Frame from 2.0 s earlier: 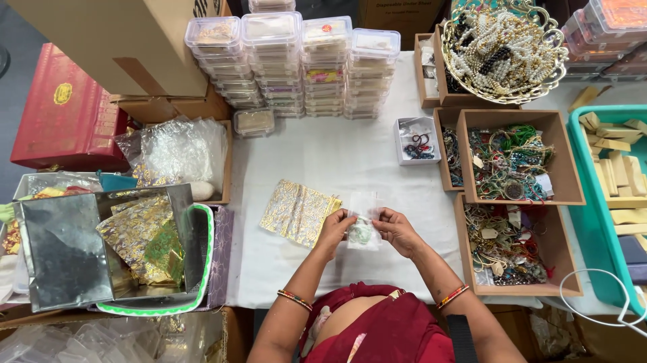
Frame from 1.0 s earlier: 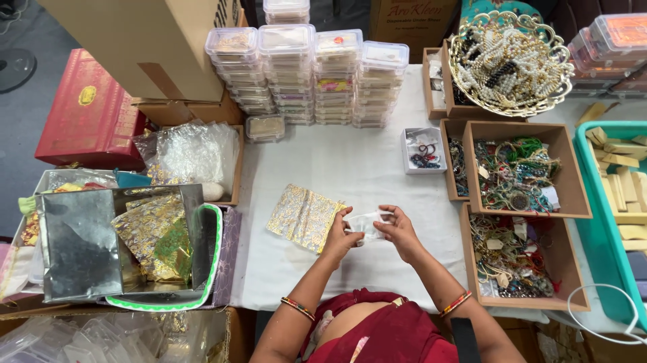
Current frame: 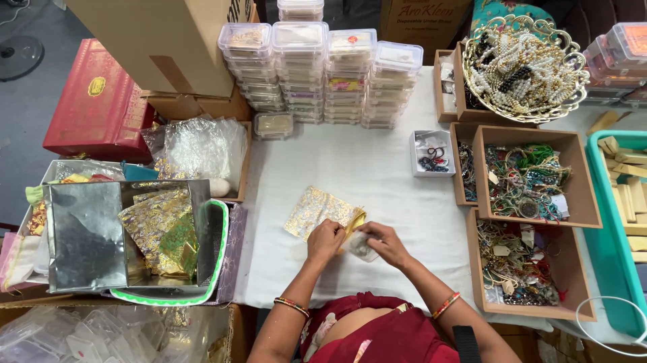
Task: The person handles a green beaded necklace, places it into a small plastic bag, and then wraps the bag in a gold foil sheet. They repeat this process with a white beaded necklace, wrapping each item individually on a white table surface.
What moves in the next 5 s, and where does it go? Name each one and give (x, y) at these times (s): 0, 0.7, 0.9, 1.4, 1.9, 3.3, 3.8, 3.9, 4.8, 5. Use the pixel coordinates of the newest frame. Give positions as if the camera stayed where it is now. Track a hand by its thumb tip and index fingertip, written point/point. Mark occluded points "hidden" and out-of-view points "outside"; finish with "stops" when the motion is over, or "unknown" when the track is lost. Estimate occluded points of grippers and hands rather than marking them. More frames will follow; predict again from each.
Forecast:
gold patterned foil pouch: (322, 213) (339, 208) (343, 207) (348, 211) (349, 213) (355, 213) (345, 199) (345, 205) (378, 200) (381, 202)
left hand: (341, 229)/(341, 231) (357, 237)/(365, 218) (362, 240)/(370, 219) (362, 248)/(373, 227) (361, 253)/(372, 232) (340, 215)/(343, 198) (331, 195)/(343, 202) (323, 195)/(346, 201) (342, 202)/(349, 196) (336, 196)/(341, 194)
right hand: (368, 237)/(361, 234) (369, 226)/(367, 223) (372, 221)/(376, 220) (373, 240)/(373, 228) (363, 251)/(357, 235) (366, 262)/(366, 251) (361, 205)/(358, 200) (365, 194)/(361, 188) (411, 200)/(407, 187) (412, 197)/(408, 187)

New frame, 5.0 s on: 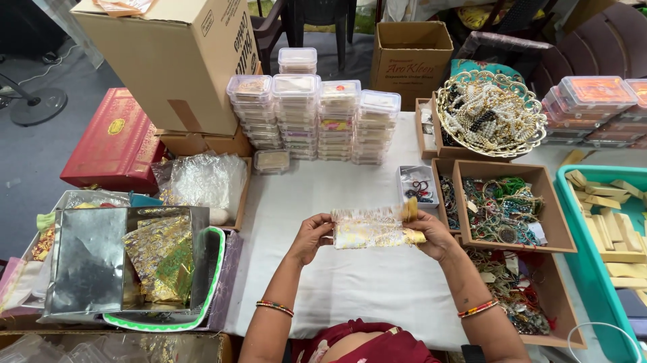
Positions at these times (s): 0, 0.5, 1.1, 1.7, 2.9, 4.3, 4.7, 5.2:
gold patterned foil pouch: (375, 227) (354, 244) (350, 243) (352, 224) (347, 243) (333, 240) (345, 255) (347, 245)
left hand: (333, 222)/(337, 220) (324, 239)/(330, 237) (325, 261)/(328, 245) (347, 249)/(350, 241) (342, 270)/(338, 247) (329, 252)/(304, 238) (345, 257)/(344, 250) (340, 240)/(341, 240)
right hand: (404, 223)/(400, 213) (401, 233)/(393, 233) (375, 260)/(372, 244) (378, 209)/(392, 191) (369, 242)/(374, 228) (333, 239)/(334, 231) (344, 251)/(342, 244) (352, 240)/(349, 234)

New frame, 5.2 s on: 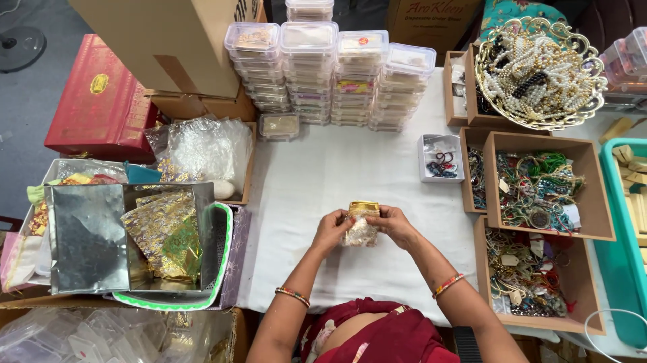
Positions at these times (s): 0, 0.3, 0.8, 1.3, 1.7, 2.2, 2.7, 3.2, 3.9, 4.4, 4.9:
gold patterned foil pouch: (362, 224) (361, 211) (358, 224) (362, 227) (361, 232) (377, 234) (391, 220) (386, 220) (402, 211) (353, 232) (357, 232)
small clear plastic lidded box: hidden hidden hidden hidden hidden hidden hidden outside (342, 218) (355, 220) (360, 229)
left hand: (354, 220)/(355, 218) (345, 215)/(351, 212) (352, 242)/(353, 236) (354, 230)/(343, 210) (356, 226)/(350, 215) (299, 232)/(294, 224) (186, 360)/outside outside (341, 224)/(333, 203) (356, 205)/(348, 202) (351, 235)/(347, 226)
right hand: (367, 218)/(363, 212) (373, 217)/(369, 214) (368, 241)/(367, 234) (368, 232)/(375, 222) (375, 236)/(367, 227) (384, 231)/(386, 217) (397, 220)/(397, 212) (394, 219)/(394, 211) (411, 213)/(415, 200) (360, 232)/(355, 224) (366, 237)/(361, 225)

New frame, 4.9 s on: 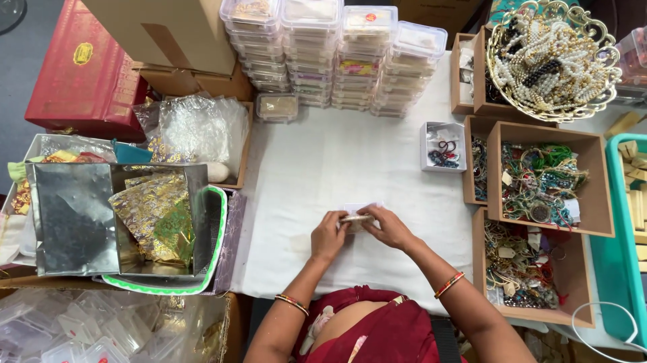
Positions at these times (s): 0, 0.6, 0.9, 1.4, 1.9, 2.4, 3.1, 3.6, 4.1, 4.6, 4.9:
gold patterned foil pouch: (355, 221) (367, 224) (368, 227) (376, 239) (376, 237) (370, 232) (365, 227) hidden hidden hidden hidden
small clear plastic lidded box: (358, 218) (369, 222) (371, 223) (377, 233) (378, 231) (371, 233) (365, 230) (282, 104) (280, 101) (273, 98) (273, 98)
left hand: (349, 223)/(345, 214) (356, 213)/(347, 212) (357, 216)/(349, 215) (367, 241)/(361, 228) (362, 232)/(358, 225) (361, 258)/(356, 239) (355, 249)/(350, 212) (314, 217)/(295, 196) (316, 220)/(299, 203) (298, 217)/(284, 202) (298, 212)/(284, 196)
right hand: (363, 226)/(359, 214) (379, 217)/(382, 215) (376, 221)/(381, 214) (386, 231)/(390, 229) (383, 229)/(393, 220) (383, 255)/(387, 237) (377, 246)/(378, 228) (303, 119)/(306, 102) (289, 121)/(311, 100) (433, 160)/(438, 142) (584, 212)/(589, 208)

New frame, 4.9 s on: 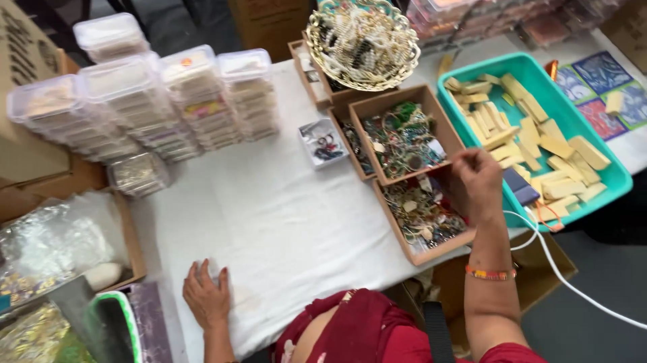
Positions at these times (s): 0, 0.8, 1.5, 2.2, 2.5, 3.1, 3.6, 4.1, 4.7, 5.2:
pale green beaded necklace: hidden hidden hidden (435, 200) (339, 221) (308, 233) (312, 233) (292, 235) (308, 234) (301, 243)
left hand: (225, 269)/(204, 261) (230, 265)/(212, 257) (251, 247)/(239, 237) (270, 245)/(258, 234) (267, 250)/(256, 237) (298, 241)/(291, 239) (282, 236)/(276, 236) (262, 246)/(257, 246) (289, 246)/(291, 251) (289, 244)/(286, 245)
right hand: (451, 162)/(453, 157) (440, 200)/(444, 195) (456, 186)/(461, 175) (454, 194)/(458, 187) (360, 208)/(361, 200) (313, 245)/(308, 239) (352, 227)/(346, 231) (320, 222)/(324, 222) (336, 211)/(334, 206) (311, 235)/(303, 217)

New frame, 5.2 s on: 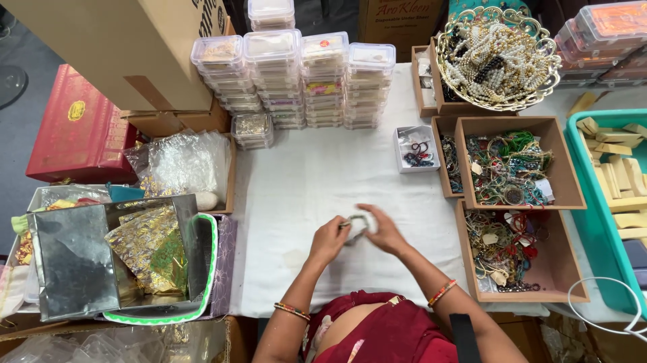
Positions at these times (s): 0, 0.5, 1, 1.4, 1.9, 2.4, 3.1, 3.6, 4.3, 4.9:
pale green beaded necklace: (356, 228) (358, 229) (356, 237) (357, 227) (348, 241) (355, 231) (361, 223) (349, 233) (346, 203) (342, 201)
left hand: (345, 225)/(342, 226) (344, 227)/(338, 237) (357, 224)/(354, 227) (345, 228)/(342, 236) (355, 227)/(341, 229) (331, 217)/(335, 223) (341, 227)/(334, 234) (353, 228)/(345, 223) (324, 205)/(317, 196) (318, 221)/(322, 214)
right hand: (367, 224)/(365, 204) (368, 213)/(368, 222) (354, 236)/(344, 216) (365, 217)/(362, 218) (350, 235)/(345, 228) (377, 211)/(377, 201) (390, 205)/(387, 205) (354, 226)/(355, 235) (374, 187)/(381, 183) (364, 192)/(365, 187)

